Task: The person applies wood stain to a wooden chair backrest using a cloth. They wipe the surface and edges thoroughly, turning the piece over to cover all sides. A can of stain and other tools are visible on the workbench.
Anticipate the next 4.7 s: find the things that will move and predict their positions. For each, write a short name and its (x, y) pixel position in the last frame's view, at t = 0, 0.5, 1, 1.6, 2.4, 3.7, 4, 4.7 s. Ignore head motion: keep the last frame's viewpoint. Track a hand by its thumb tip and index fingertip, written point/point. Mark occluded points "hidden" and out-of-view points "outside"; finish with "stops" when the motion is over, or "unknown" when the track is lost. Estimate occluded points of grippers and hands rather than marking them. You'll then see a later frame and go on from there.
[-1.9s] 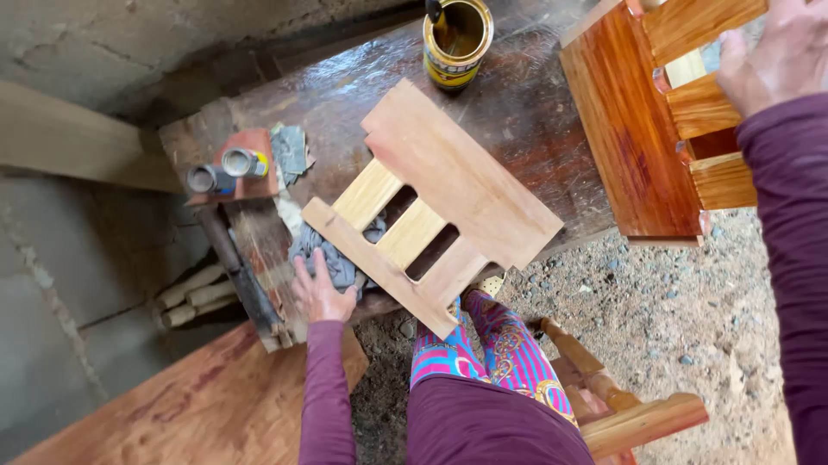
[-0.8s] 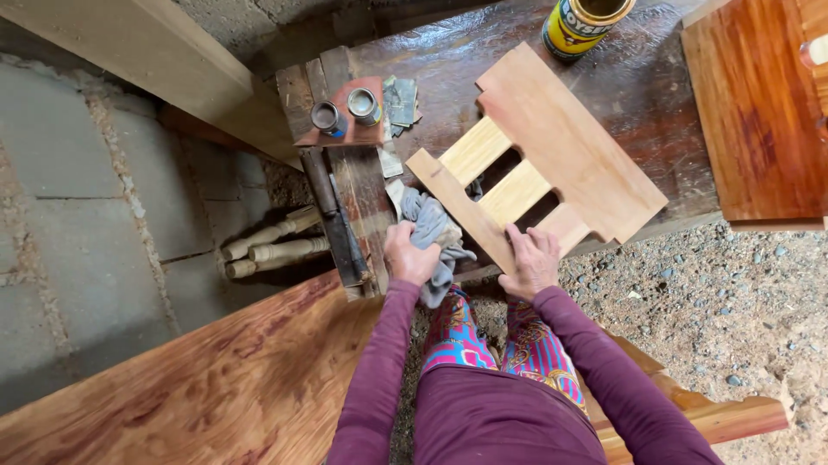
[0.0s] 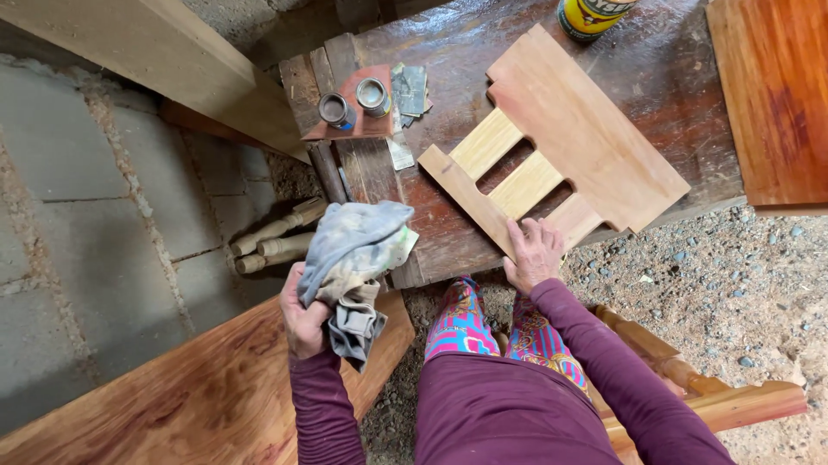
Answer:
gray cloth rag: (356, 265) (337, 263) (427, 242) (621, 135) (600, 213) hidden hidden hidden
folded piece of sandpaper: hidden hidden (502, 254) (728, 256) (712, 186) (676, 227) (638, 205) (632, 212)
left hand: (322, 300)/(322, 274) (305, 305)/(304, 267) (398, 265)/(394, 203) (636, 157)/(642, 109) (594, 235)/(621, 206) unknown
right hand: (507, 262)/(510, 221) (416, 258)/(398, 239) (503, 277)/(505, 260) (694, 253)/(706, 258) (689, 194)/(709, 188) (644, 223)/(660, 221) (634, 204)/(637, 193) (660, 196)/(641, 206)

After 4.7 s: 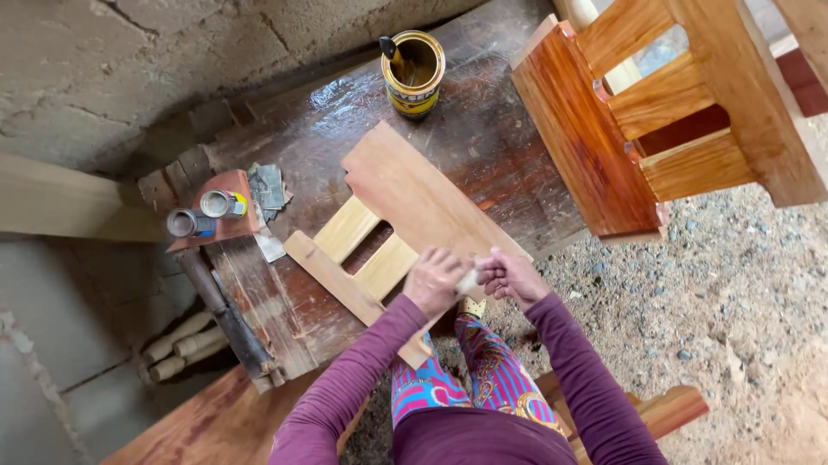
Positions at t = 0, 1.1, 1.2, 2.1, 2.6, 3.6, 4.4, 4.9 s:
unfinished slatted wooden backrest: (404, 232) (404, 232) (404, 232) (395, 262) (395, 247) stops
folded piece of sandpaper: (471, 276) (437, 264) (432, 272) (338, 336) (346, 297) (411, 239) (387, 178) (388, 180)
left hand: (447, 270)/(462, 252) (438, 272)/(444, 272) (435, 278)/(443, 280) (348, 329)/(330, 321) (362, 299)/(349, 288) (422, 260)/(412, 239) (398, 189)/(386, 169) (401, 192)/(387, 171)
right hand: (494, 254)/(485, 263) (476, 273)/(464, 276) (473, 274)/(463, 277) (505, 289)/(506, 298) (497, 289)/(500, 295) (495, 294)/(508, 299) (395, 94)/outside (412, 87)/outside

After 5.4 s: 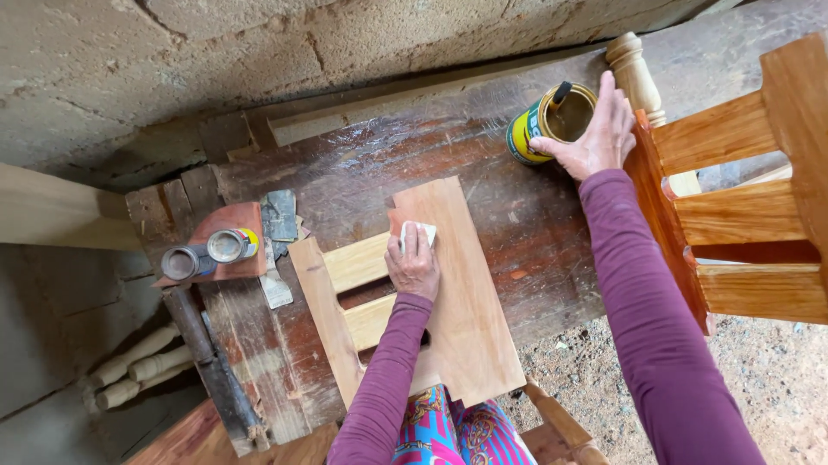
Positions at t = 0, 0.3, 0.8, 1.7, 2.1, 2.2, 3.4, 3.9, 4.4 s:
folded piece of sandpaper: (418, 235) (447, 347) (457, 381) (411, 283) (457, 393) (441, 363) (418, 315) (403, 276) (385, 243)
yellow stain can with brush: (552, 125) (543, 146) stops
left hand: (429, 251)/(419, 229) (441, 348)/(442, 326) (460, 381)/(449, 362) (425, 295)/(410, 278) (462, 391)/(448, 378) (451, 368)/(437, 355) (426, 321)/(413, 306) (409, 292)/(398, 270) (396, 251)/(388, 241)
right hand: (539, 146)/(609, 78) (522, 303)/(542, 284) (490, 412)/(497, 337) (498, 413)/(496, 341) (498, 413)/(495, 341) (498, 412)/(494, 341) (497, 409)/(492, 338) (462, 406)/(497, 325) (463, 408)/(497, 326)

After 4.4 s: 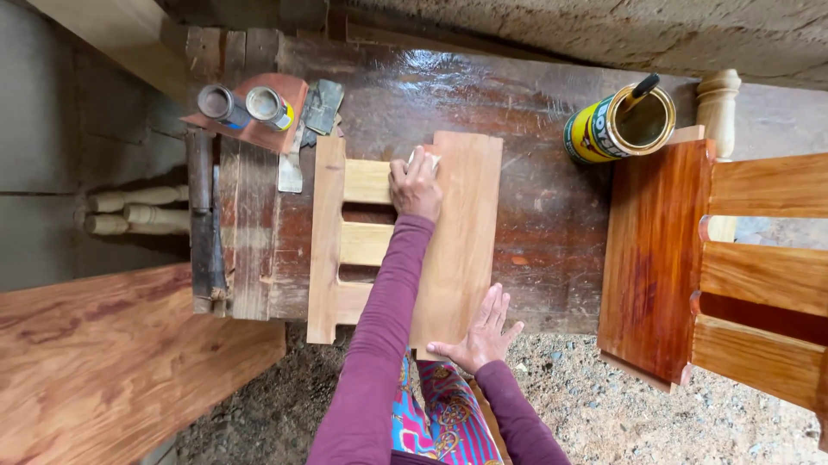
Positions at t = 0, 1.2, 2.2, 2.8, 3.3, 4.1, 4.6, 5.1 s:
folded piece of sandpaper: (424, 160) (420, 167) (421, 171) (423, 194) (426, 280) (417, 226) (416, 214) (415, 230)
left hand: (432, 173)/(428, 160) (423, 172)/(421, 159) (425, 180)/(421, 162) (421, 198)/(424, 183) (421, 290)/(424, 271) (415, 237)/(417, 222) (415, 226)/(419, 214) (416, 234)/(420, 227)

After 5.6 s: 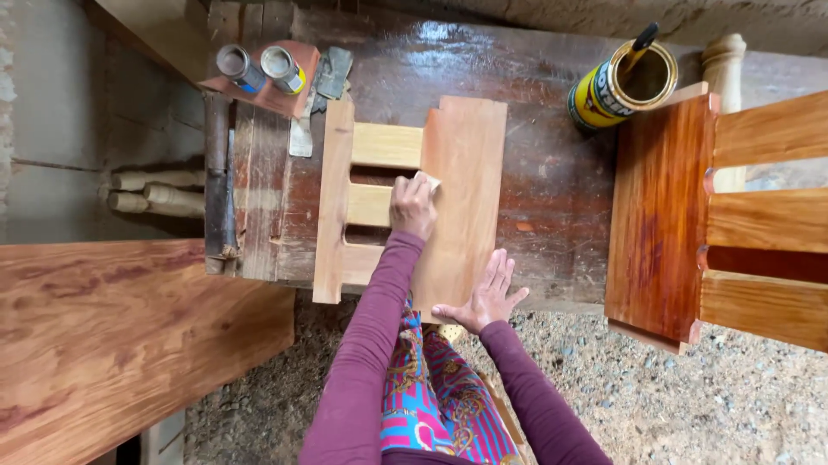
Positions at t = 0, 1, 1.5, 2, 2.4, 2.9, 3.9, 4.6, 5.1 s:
unfinished slatted wooden backrest: (415, 207) (415, 200) (416, 201) (414, 204) (415, 205) (420, 203) (421, 192) (421, 194) (429, 193)
folded piece of sandpaper: (426, 183) (425, 205) (428, 215) (424, 258) (417, 250) (422, 245) (433, 255) (438, 270) (432, 314)
left hand: (428, 199)/(429, 194) (421, 215)/(423, 195) (425, 224)/(429, 211) (420, 268)/(424, 254) (419, 261)/(421, 251) (424, 253)/(425, 244) (431, 269)/(439, 255) (431, 286)/(438, 263) (432, 322)/(434, 308)
right hand: (433, 312)/(500, 251) (434, 309)/(500, 248) (433, 307)/(502, 248) (433, 309)/(501, 249) (433, 311)/(502, 250) (436, 309)/(506, 249) (442, 299)/(516, 242) (447, 302)/(512, 245) (457, 288)/(517, 244)

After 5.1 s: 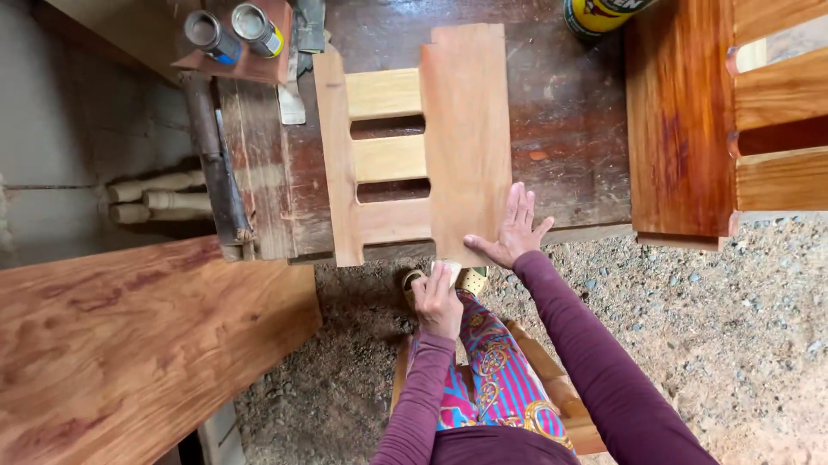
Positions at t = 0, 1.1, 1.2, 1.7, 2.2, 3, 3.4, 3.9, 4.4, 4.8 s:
folded piece of sandpaper: (446, 271) (450, 256) (447, 252) (445, 246) (446, 255) (451, 190) (458, 249) (463, 252) (471, 231) (479, 149)
left hand: (449, 279)/(448, 264) (452, 265)/(453, 251) (450, 265)/(451, 251) (450, 254)/(450, 247) (454, 247)/(453, 241) (447, 203)/(449, 191) (459, 250)/(456, 234) (460, 263)/(464, 241) (467, 236)/(469, 216) (485, 164)/(473, 144)
right hand: (466, 242)/(518, 185) (474, 243)/(530, 189) (472, 245)/(529, 190) (471, 241)/(527, 186) (474, 245)/(534, 191) (497, 277)/(528, 192) (496, 274)/(527, 189) (493, 272)/(525, 186) (498, 273)/(527, 188) (499, 279)/(530, 199)

